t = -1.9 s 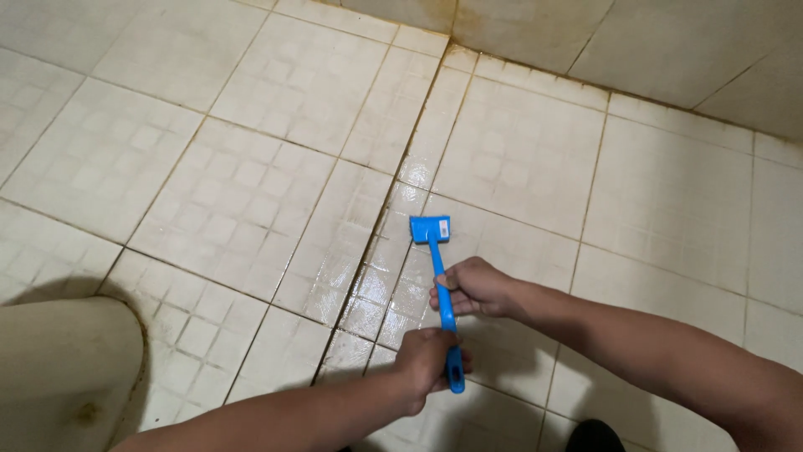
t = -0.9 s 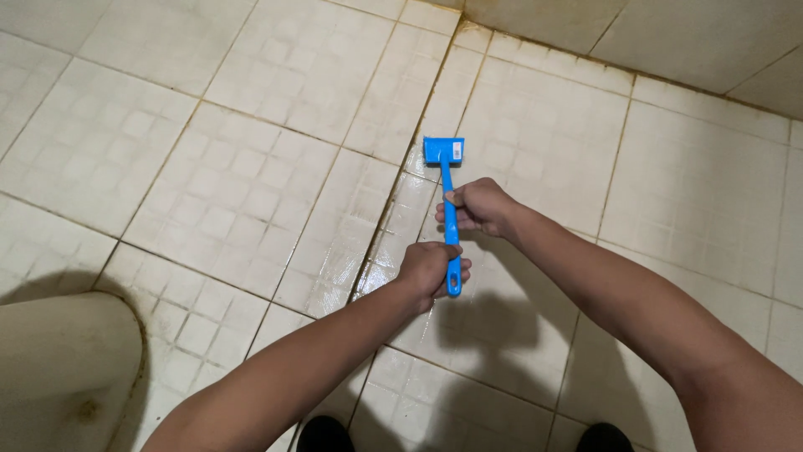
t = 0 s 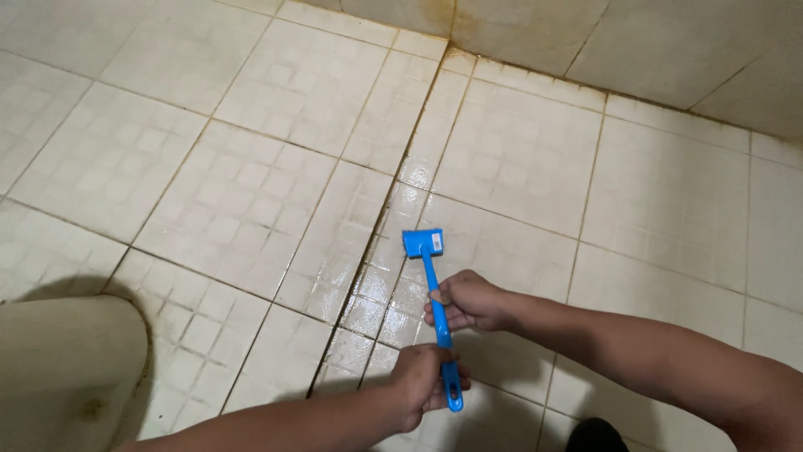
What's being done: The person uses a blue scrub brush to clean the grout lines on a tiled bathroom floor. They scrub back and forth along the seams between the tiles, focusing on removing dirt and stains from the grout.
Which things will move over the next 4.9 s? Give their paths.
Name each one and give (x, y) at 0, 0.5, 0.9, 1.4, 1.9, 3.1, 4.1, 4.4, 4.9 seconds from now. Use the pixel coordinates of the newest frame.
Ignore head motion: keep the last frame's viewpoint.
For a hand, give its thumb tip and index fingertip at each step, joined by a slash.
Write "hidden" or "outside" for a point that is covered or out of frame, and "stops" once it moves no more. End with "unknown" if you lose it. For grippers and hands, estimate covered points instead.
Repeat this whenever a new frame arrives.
blue scrub brush: (434, 294) (419, 254) (415, 215) (413, 266) (415, 293) (417, 228) (418, 243) (422, 202) (425, 215)
left hand: (452, 354)/(458, 359) (431, 309)/(435, 314) (420, 264)/(428, 267) (419, 323)/(432, 327) (424, 345)/(437, 357) (421, 275)/(431, 280) (430, 295)/(437, 301) (426, 250)/(431, 253) (430, 267)/(437, 270)
right hand: (431, 291)/(430, 300) (416, 251)/(413, 261) (414, 213)/(409, 218) (410, 265)/(406, 273) (412, 290)/(408, 298) (415, 226)/(411, 232) (416, 241)/(412, 252) (422, 200)/(416, 205) (424, 215)/(418, 223)

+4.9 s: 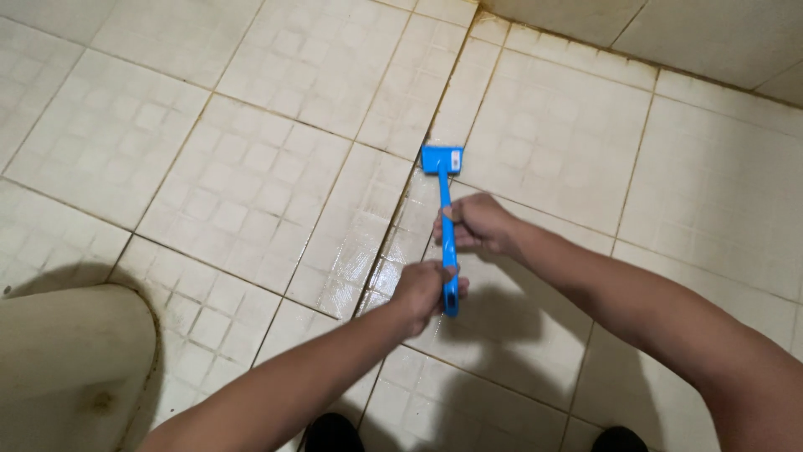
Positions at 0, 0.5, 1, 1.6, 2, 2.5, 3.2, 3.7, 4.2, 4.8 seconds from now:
blue scrub brush: (447, 208) (451, 292) (446, 266) (456, 182) (443, 221) (437, 254) (443, 167) (434, 217) (440, 299) (462, 267)
left hand: (451, 268)/(458, 270) (471, 362)/(477, 367) (460, 328)/(467, 336) (457, 235)/(460, 241) (447, 276)/(453, 285) (446, 314)/(453, 322) (445, 226)/(450, 227) (433, 281)/(441, 282) (454, 379)/(465, 380) (466, 343)/(475, 344)
right hand: (446, 208)/(439, 216) (450, 291)/(446, 298) (444, 265)/(440, 273) (457, 180)/(449, 187) (441, 218)/(436, 226) (434, 253)/(430, 260) (446, 166)/(438, 171) (433, 216)/(427, 221) (437, 299)/(435, 309) (460, 268)/(456, 275)

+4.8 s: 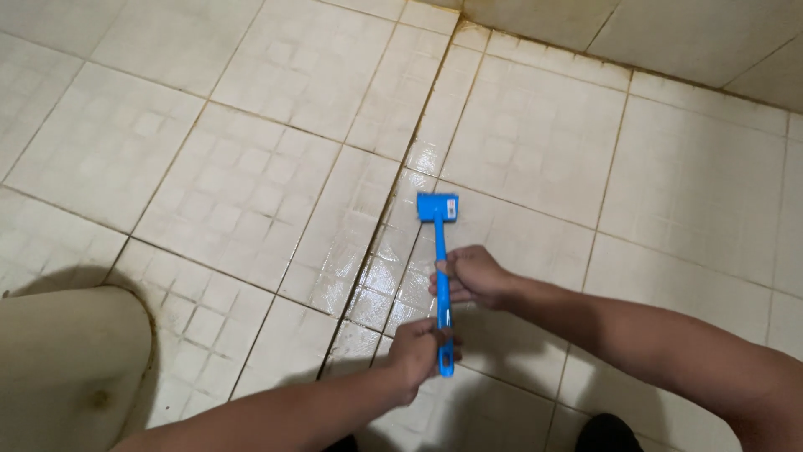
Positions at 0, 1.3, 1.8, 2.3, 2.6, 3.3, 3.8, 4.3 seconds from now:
blue scrub brush: (442, 260) (449, 267) (453, 248) (463, 166) (468, 130) (485, 113) (483, 180) (474, 213)
left hand: (448, 332)/(457, 333) (461, 334)/(470, 340) (455, 310)/(464, 319) (461, 214)/(465, 225) (467, 174)/(470, 185) (482, 159)/(486, 169) (480, 227)/(487, 238) (473, 272)/(476, 278)
right hand: (440, 261)/(436, 268) (448, 271)/(442, 279) (455, 250)/(448, 253) (465, 164)/(455, 172) (470, 128)/(460, 136) (489, 112)/(479, 121) (487, 175)/(478, 182) (477, 207)/(469, 214)

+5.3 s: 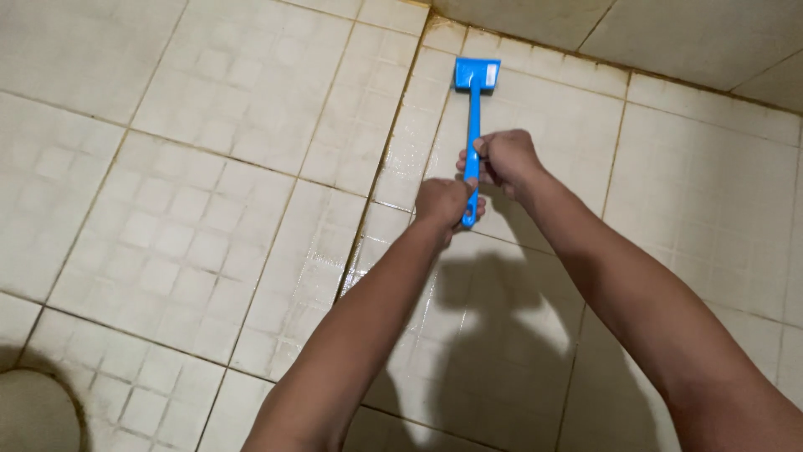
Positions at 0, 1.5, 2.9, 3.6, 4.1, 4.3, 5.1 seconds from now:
blue scrub brush: (474, 123) (377, 286) (374, 322) (343, 217) (345, 256) (361, 293) (345, 225)
left hand: (475, 180)/(477, 193) (408, 361)/(420, 349) (408, 402)/(420, 401) (374, 283)/(384, 281) (377, 328)/(390, 328) (396, 372)/(408, 375) (381, 290)/(389, 291)
right hand: (480, 142)/(469, 147) (382, 304)/(381, 311) (376, 320)/(367, 318) (346, 213)/(344, 213) (349, 248)/(343, 249) (363, 288)/(358, 289) (347, 220)/(344, 222)

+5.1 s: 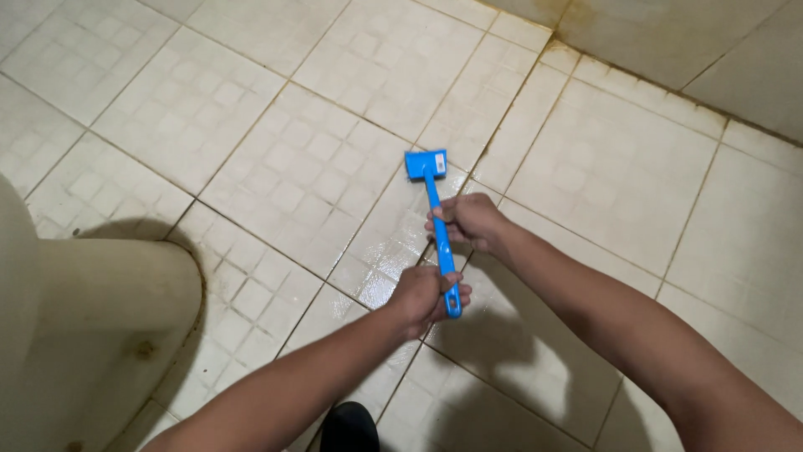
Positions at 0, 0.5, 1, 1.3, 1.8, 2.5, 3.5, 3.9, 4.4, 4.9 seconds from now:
blue scrub brush: (437, 212) (439, 205) (453, 278) (454, 275) (449, 198) (450, 239) (451, 221) (446, 184) (444, 241) (451, 264)
left hand: (455, 274)/(461, 278) (454, 269)/(461, 272) (470, 355)/(482, 360) (470, 350)/(483, 353) (461, 261)/(471, 261) (465, 304)/(475, 307) (468, 283)/(476, 286) (456, 241)/(467, 242) (458, 305)/(469, 307) (470, 330)/(479, 334)
right hand: (438, 209)/(433, 211) (439, 201)/(430, 203) (455, 270)/(445, 274) (454, 267)/(445, 271) (450, 193)/(444, 196) (450, 230)/(441, 235) (451, 213)/(445, 218) (445, 176)/(439, 181) (442, 231)/(435, 237) (449, 253)/(442, 257)

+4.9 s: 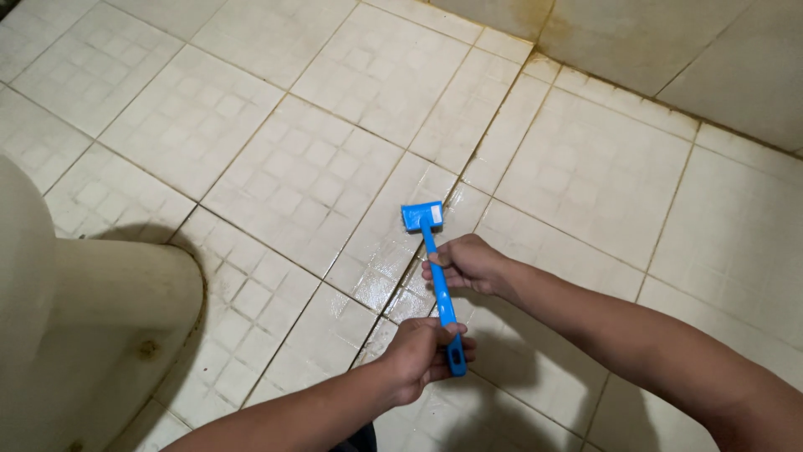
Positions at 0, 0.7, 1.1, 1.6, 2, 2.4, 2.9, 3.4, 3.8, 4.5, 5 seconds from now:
blue scrub brush: (435, 266) (434, 185) (432, 217) (437, 284) (436, 258) (432, 204) (431, 219) (437, 292) (425, 273) (404, 221) (425, 280)
left hand: (455, 330)/(464, 333) (442, 237)/(450, 242) (442, 273)/(451, 279) (452, 351)/(464, 357) (453, 323)/(461, 330) (444, 258)/(452, 264) (446, 276)/(454, 281) (459, 358)/(470, 360) (449, 339)/(459, 342) (431, 276)/(440, 278) (454, 344)/(464, 349)
right hand: (434, 256)/(428, 261) (434, 177)/(428, 181) (432, 209)/(427, 214) (435, 273)/(429, 277) (434, 250)/(429, 255) (432, 195)/(427, 201) (432, 212)/(427, 216) (432, 279)/(429, 286) (421, 263)/(418, 273) (404, 215)/(400, 220) (422, 270)/(420, 277)

